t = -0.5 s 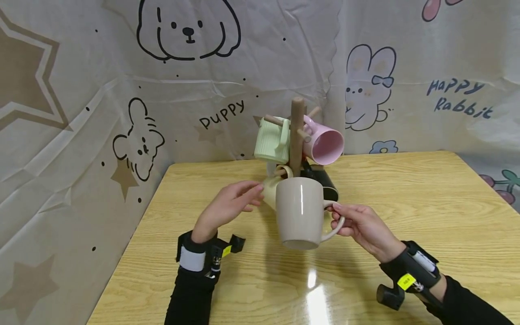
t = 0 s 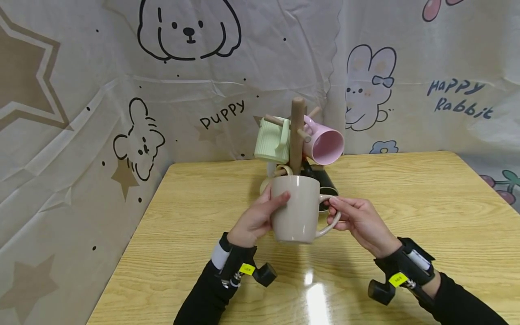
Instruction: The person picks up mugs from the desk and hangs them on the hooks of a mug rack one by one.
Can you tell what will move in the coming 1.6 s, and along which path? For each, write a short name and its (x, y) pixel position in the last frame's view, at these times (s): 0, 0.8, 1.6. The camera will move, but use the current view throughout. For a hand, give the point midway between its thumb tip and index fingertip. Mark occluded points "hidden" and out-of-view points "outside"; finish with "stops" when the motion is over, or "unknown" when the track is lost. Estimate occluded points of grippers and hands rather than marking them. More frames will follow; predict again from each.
large beige ceramic mug: (296, 209) (296, 209) (275, 160)
left hand: (280, 183) (290, 190) (258, 146)
right hand: (320, 202) (323, 196) (354, 181)

